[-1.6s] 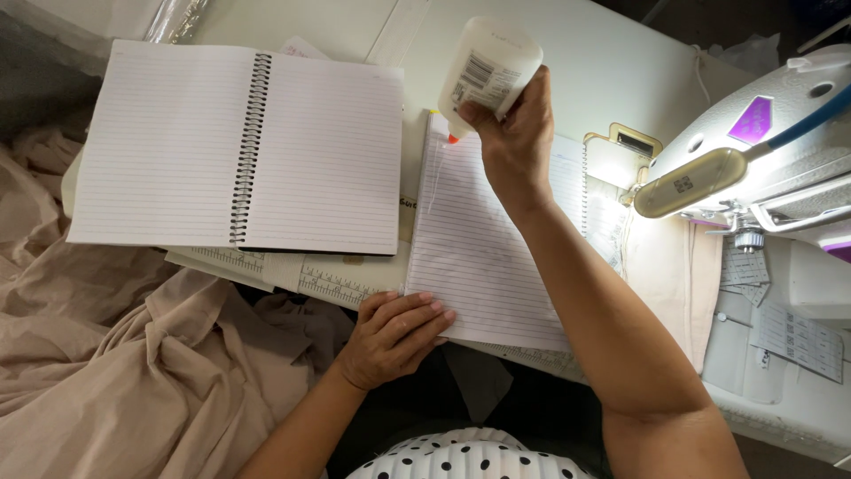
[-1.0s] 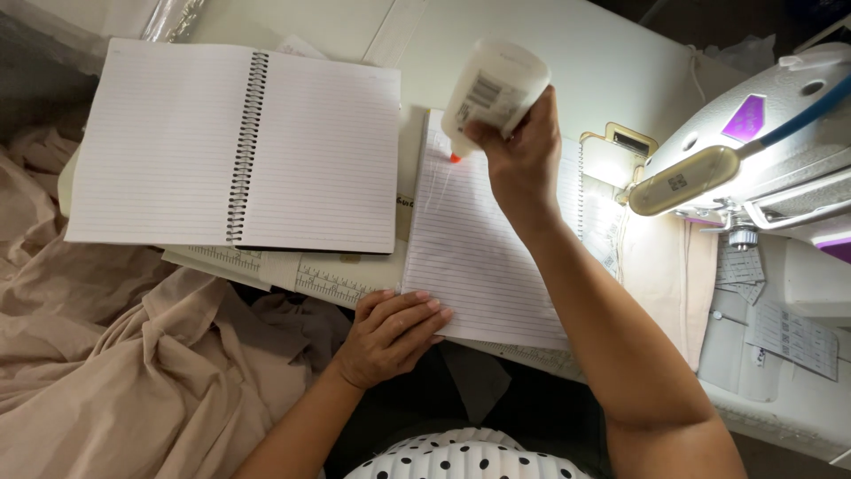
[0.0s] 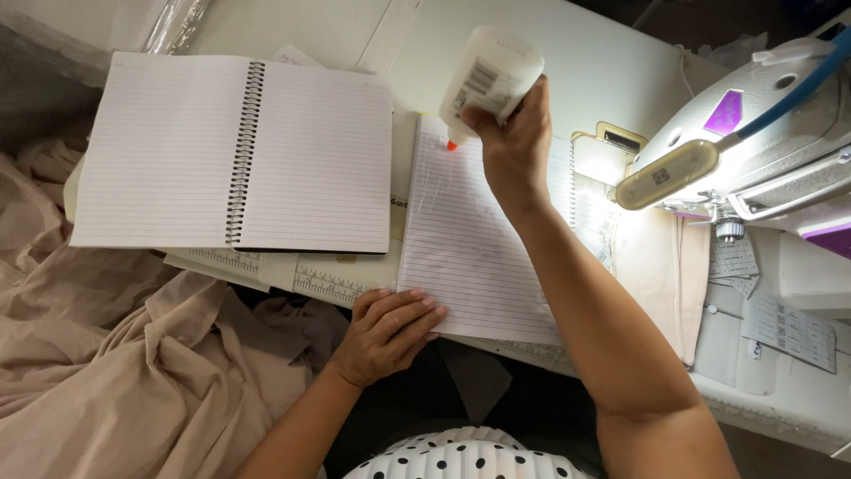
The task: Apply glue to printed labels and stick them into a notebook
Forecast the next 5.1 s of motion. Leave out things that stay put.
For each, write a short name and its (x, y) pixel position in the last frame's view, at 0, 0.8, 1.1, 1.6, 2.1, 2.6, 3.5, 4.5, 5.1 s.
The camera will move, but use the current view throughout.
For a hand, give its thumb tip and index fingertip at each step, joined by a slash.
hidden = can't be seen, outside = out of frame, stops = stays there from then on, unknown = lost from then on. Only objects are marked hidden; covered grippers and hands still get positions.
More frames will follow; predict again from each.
white glue bottle with orange tip: (489, 82) (467, 216) (467, 185) (488, 225) (498, 155) (462, 156) (501, 99) (719, 340) (800, 350)
left hand: (437, 328)/(443, 312) (422, 321)/(426, 314) (421, 320)/(420, 314) (423, 325)/(415, 317) (420, 326)/(412, 319) (418, 325)/(411, 317) (417, 323)/(408, 320) (429, 337)/(417, 322) (588, 397)/(610, 387)
right hand: (469, 118)/(505, 92) (446, 252)/(480, 214) (445, 223)/(480, 192) (467, 265)/(500, 236) (465, 189)/(506, 157) (444, 191)/(484, 160) (475, 132)/(518, 111) (779, 353)/(739, 312) (849, 359)/(847, 327)

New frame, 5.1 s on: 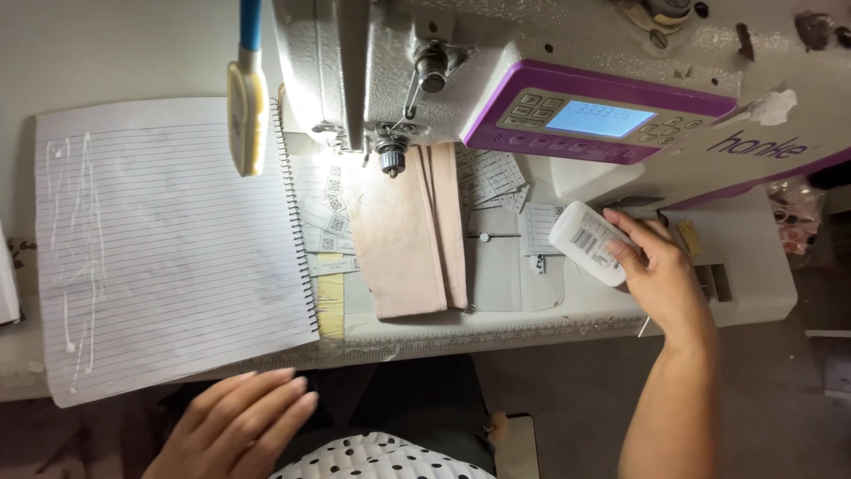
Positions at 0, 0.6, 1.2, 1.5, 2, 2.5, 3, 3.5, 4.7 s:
white glue bottle with orange tip: (594, 245) (613, 254) (613, 254) (613, 254) (613, 254) (613, 254) (597, 240) (561, 261) (163, 36)
printed label sheet with QR codes: (495, 177) (491, 184) (509, 194) (553, 214) (410, 305) (227, 327) (251, 417) (274, 428) (243, 405)
left hand: (285, 414)/(310, 391) (444, 324)/(445, 258) (453, 325)/(457, 261) (464, 343)/(457, 262) (302, 343)/(303, 313) (105, 373)/(102, 363) (182, 444)/(223, 421) (243, 435)/(246, 419) (212, 415)/(234, 386)
right hand: (612, 246)/(608, 214) (526, 169)/(524, 171) (540, 175)/(545, 178) (616, 232)/(626, 227) (488, 300)/(508, 277) (305, 323)/(314, 294) (595, 269)/(608, 215) (549, 288)/(540, 241) (73, 67)/(135, 24)

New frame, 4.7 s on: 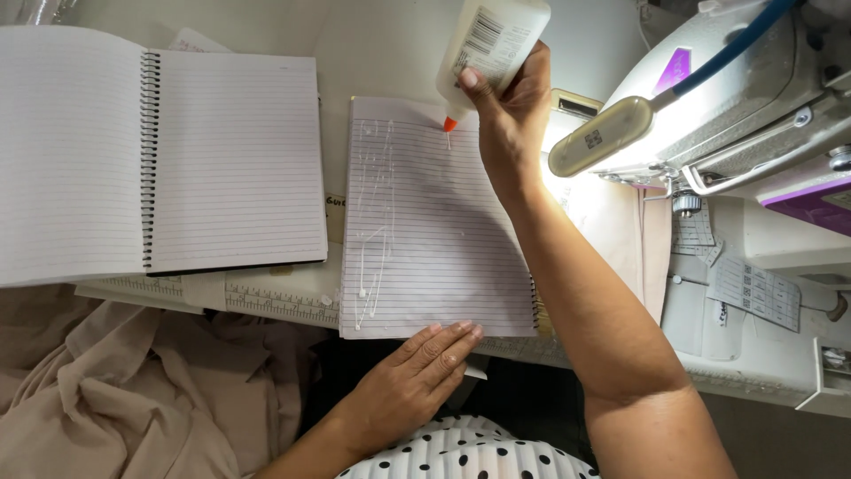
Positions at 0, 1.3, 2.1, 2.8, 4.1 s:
white glue bottle with orange tip: (489, 51) (508, 265) (529, 257) (482, 139) (505, 62)
printed label sheet with QR codes: (473, 373) (481, 392) (470, 377) stops
left hand: (459, 374)/(472, 355) (457, 392)/(475, 378) (447, 373)/(460, 364) stops
right hand: (466, 72)/(501, 43) (482, 301)/(516, 271) (497, 288)/(536, 259) (455, 169)/(502, 137) (480, 89)/(522, 77)

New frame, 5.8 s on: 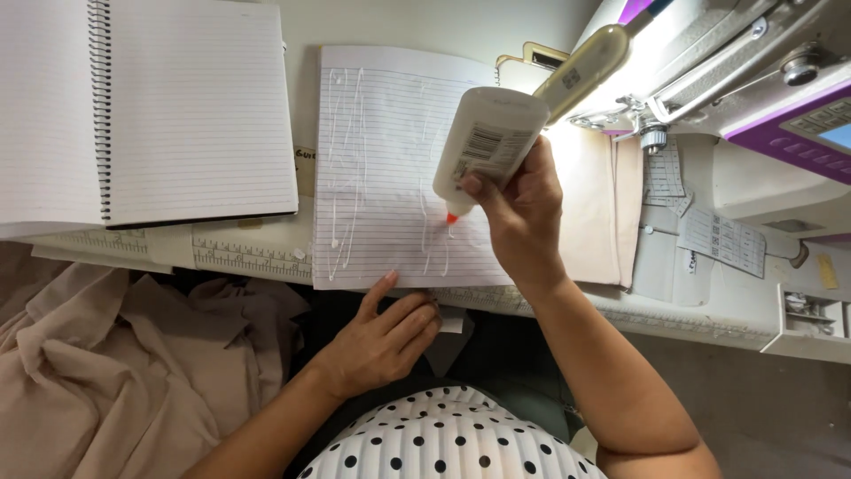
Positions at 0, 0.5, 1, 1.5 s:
white glue bottle with orange tip: (487, 146) (582, 212) (718, 226) (754, 228)
printed label sheet with QR codes: (451, 323) (456, 334) (486, 338) (431, 237)
left hand: (424, 323)/(434, 323) (435, 338)/(446, 331) (452, 344)/(466, 324) (361, 215)/(366, 209)
right hand: (463, 178)/(490, 138) (578, 231)/(570, 202) (721, 231)/(732, 193) (524, 240)/(519, 186)

